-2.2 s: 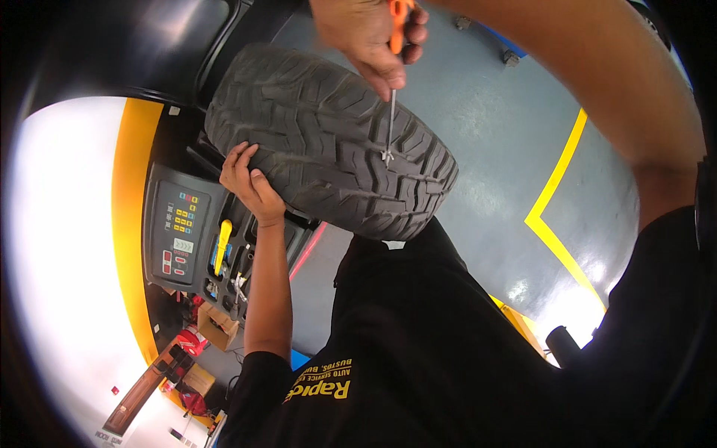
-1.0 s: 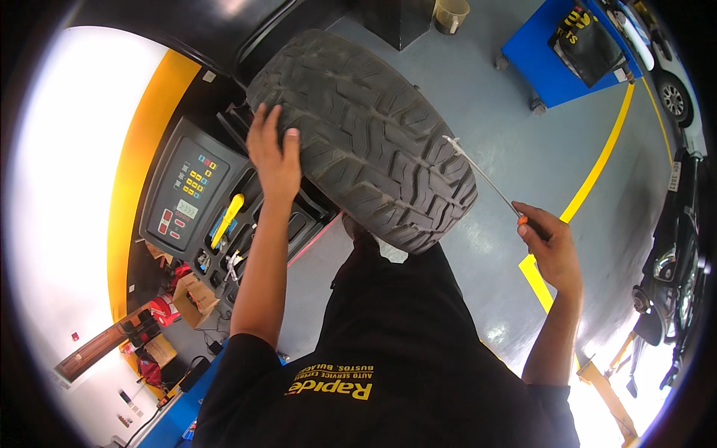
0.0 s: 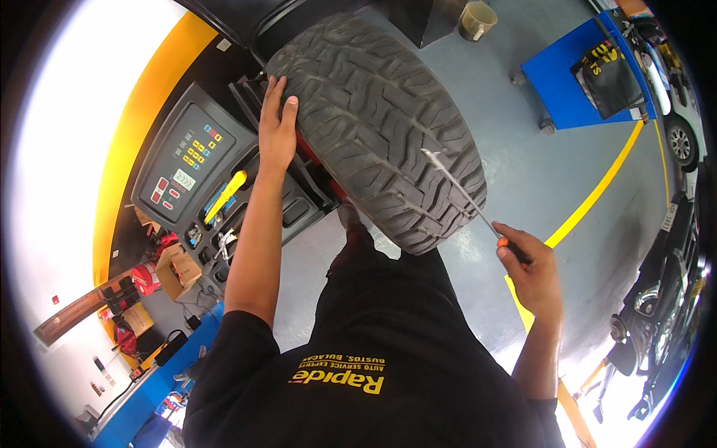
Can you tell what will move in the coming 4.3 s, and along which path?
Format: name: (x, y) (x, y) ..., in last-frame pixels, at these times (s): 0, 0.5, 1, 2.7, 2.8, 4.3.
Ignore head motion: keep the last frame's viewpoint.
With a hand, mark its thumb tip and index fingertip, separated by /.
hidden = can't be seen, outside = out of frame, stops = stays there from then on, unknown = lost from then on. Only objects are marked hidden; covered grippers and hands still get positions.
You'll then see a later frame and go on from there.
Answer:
orange-and-black handled tread pick tool: (479, 213) (455, 217) (454, 111) (481, 190) (483, 193) (477, 200)
wheel with black off-road tire: (378, 132) (380, 131) (383, 128) (397, 139) (399, 139) (392, 136)
left hand: (291, 98)/(282, 79) (302, 107)/(291, 83) (306, 113)/(298, 88) (358, 110)/(331, 85) (358, 109)/(331, 84) (376, 138)/(352, 111)
right hand: (498, 250)/(497, 227) (487, 266)/(478, 235) (476, 98)/(471, 107) (518, 202)/(502, 186) (515, 202)/(498, 183) (494, 200)/(476, 191)

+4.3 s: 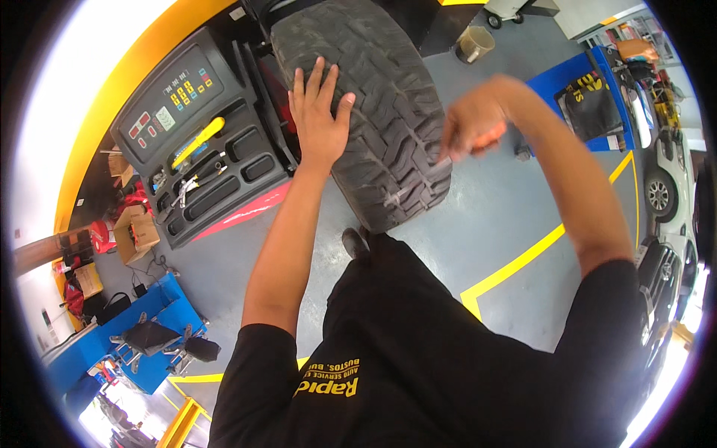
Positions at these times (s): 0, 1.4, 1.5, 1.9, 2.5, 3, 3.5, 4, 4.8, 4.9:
orange-and-black handled tread pick tool: (439, 166) (395, 44) (383, 26) (338, 37) (110, 180) (103, 186) (88, 104) (139, 112) (160, 86) (158, 90)
wheel with black off-road tire: (367, 110) (375, 83) stops
black power cord with plug: hidden hidden hidden hidden hidden hidden (112, 93) (207, 81) (190, 18) (176, 13)
left hand: (351, 95)/(335, 67) (323, 306)/(319, 301) (320, 291)/(316, 285) (308, 322)/(306, 318) (120, 275)/(127, 255) (99, 233)/(116, 220) (86, 113)/(94, 119) (131, 119)/(136, 122) (153, 91)/(159, 95) (152, 95)/(158, 100)
right hand: (456, 163)/(440, 161) (421, 72)/(420, 53) (410, 54)/(410, 38) (354, 62)/(361, 53) (132, 201)/(128, 179) (113, 207)/(112, 192) (113, 130)/(120, 120) (257, 42)/(264, 47) outside outside

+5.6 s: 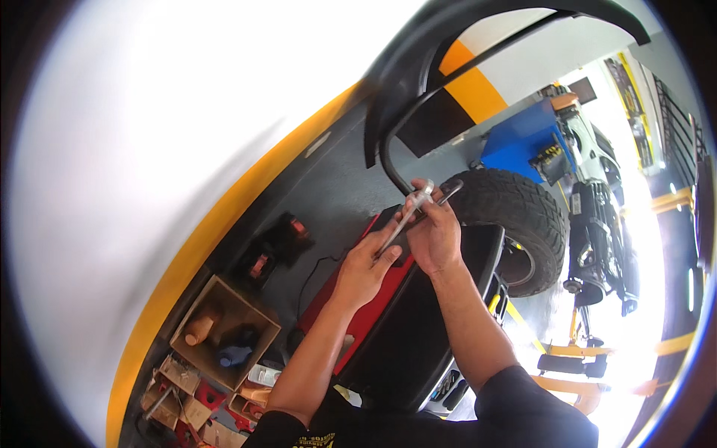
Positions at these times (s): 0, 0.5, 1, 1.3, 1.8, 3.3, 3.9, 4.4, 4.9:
orange-and-black handled tread pick tool: (393, 235) (332, 318) (283, 392) (296, 411) (305, 440) (481, 417) (508, 410) (560, 356) (569, 291)
wheel with black off-road tire: (515, 224) (515, 224) (515, 224) (515, 224) (515, 224) (515, 224) (515, 224) (515, 224) (518, 239)
black power cord with plug: (414, 218) (354, 256) (329, 241) (320, 230) (311, 237) hidden hidden hidden hidden
left hand: (397, 245)/(396, 222) (332, 328)/(332, 320) (290, 399)/(293, 395) (303, 414)/(308, 414) (312, 441)/(319, 442) (488, 434)/(481, 421) (476, 422)/(473, 412) (525, 356)/(522, 347) (548, 231)/(546, 218)
right hand: (431, 189)/(415, 184) (357, 169)/(354, 175) (329, 155)/(335, 159) (333, 151)/(337, 153) (324, 148)/(330, 151) (480, 438)/(473, 430) (509, 423)/(511, 414) (564, 365)/(559, 362) (575, 303)/(572, 297)

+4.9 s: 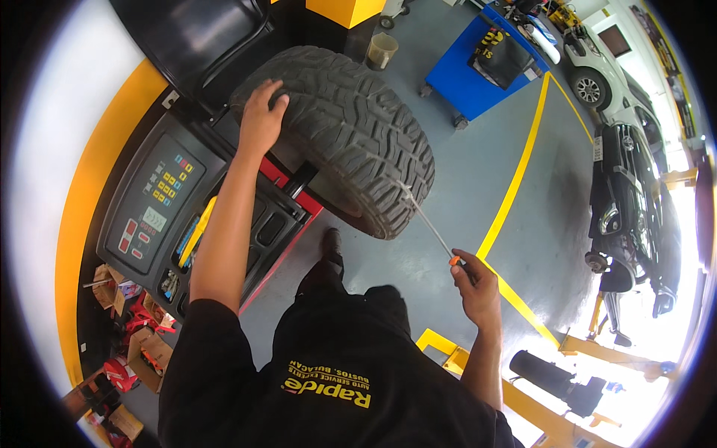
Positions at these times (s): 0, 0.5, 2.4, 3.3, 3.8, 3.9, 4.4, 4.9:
orange-and-black handled tread pick tool: (438, 236) (446, 137) (458, 146) (456, 152) (454, 150) (454, 150) (448, 154) (450, 162)
wheel with black off-road tire: (342, 137) (334, 145) (329, 149) (331, 148) (331, 148) (332, 148) (332, 148) (338, 145)
left hand: (284, 96)/(279, 79) (297, 108)/(292, 86) (277, 115)/(255, 111) (280, 119)/(257, 114) unknown
right hand: (455, 268)/(457, 253) (469, 154)/(464, 146) (484, 158)/(476, 149) (482, 163)/(473, 154) (481, 162)/(472, 153) (481, 161)/(472, 153) (478, 165)/(467, 154) (476, 174)/(467, 162)

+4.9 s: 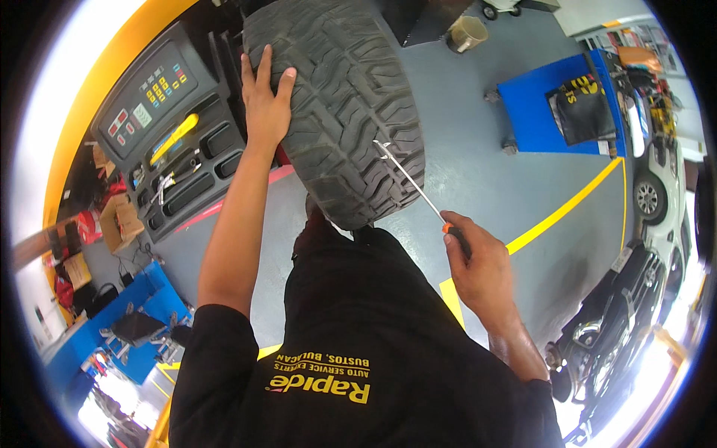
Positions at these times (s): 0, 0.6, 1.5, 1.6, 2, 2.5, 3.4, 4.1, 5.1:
orange-and-black handled tread pick tool: (427, 202) (413, 204) (489, 142) (444, 117) (176, 82) (105, 54) (115, 64) (212, 262) (415, 227)
wheel with black off-road tire: (338, 110) (337, 104) (343, 99) (327, 99) (308, 128) (308, 128) (308, 128) (308, 128) (333, 109)
left hand: (293, 70)/(266, 46) (356, 91)/(360, 55) (367, 110)/(366, 76) (349, 116)/(351, 84) (172, 251)/(170, 246) (178, 186)/(182, 180) (209, 260)/(216, 261) (246, 245)/(250, 242) (289, 67)/(283, 37)
right hand: (449, 235)/(448, 214) (438, 218)/(412, 213) (490, 151)/(481, 135) (430, 132)/(430, 122) (194, 104)/(196, 95) (112, 62)/(119, 47) (119, 75)/(124, 68) (223, 279)/(229, 263) (431, 273)/(430, 246)

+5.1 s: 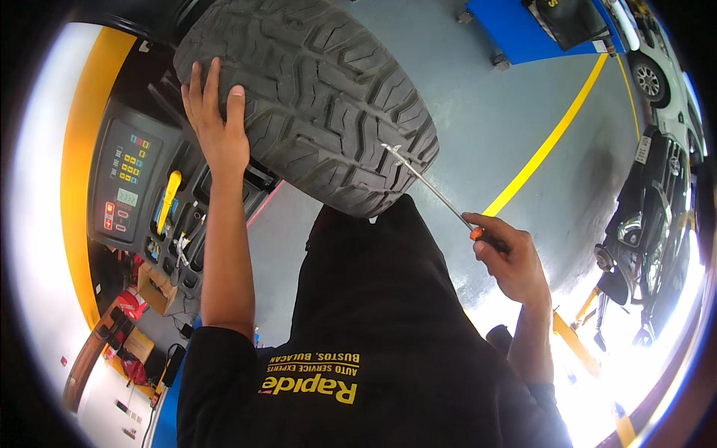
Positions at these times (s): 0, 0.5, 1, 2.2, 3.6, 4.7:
orange-and-black handled tread pick tool: (447, 204) (458, 183) (450, 186) (386, 181) (407, 216) (445, 189)
wheel with black off-road tire: (310, 103) (307, 100) (314, 108) (330, 97) (318, 96) (315, 97)
left hand: (241, 89)/(218, 61) (256, 109)/(229, 82) (258, 80)/(228, 58) (249, 62)/(224, 43) (271, 93)/(241, 64) (275, 84)/(244, 61)
right hand: (478, 247)/(468, 219) (490, 222)/(478, 193) (482, 222)/(467, 193) (388, 235)/(398, 197) (422, 247)/(401, 228) (478, 239)/(471, 205)

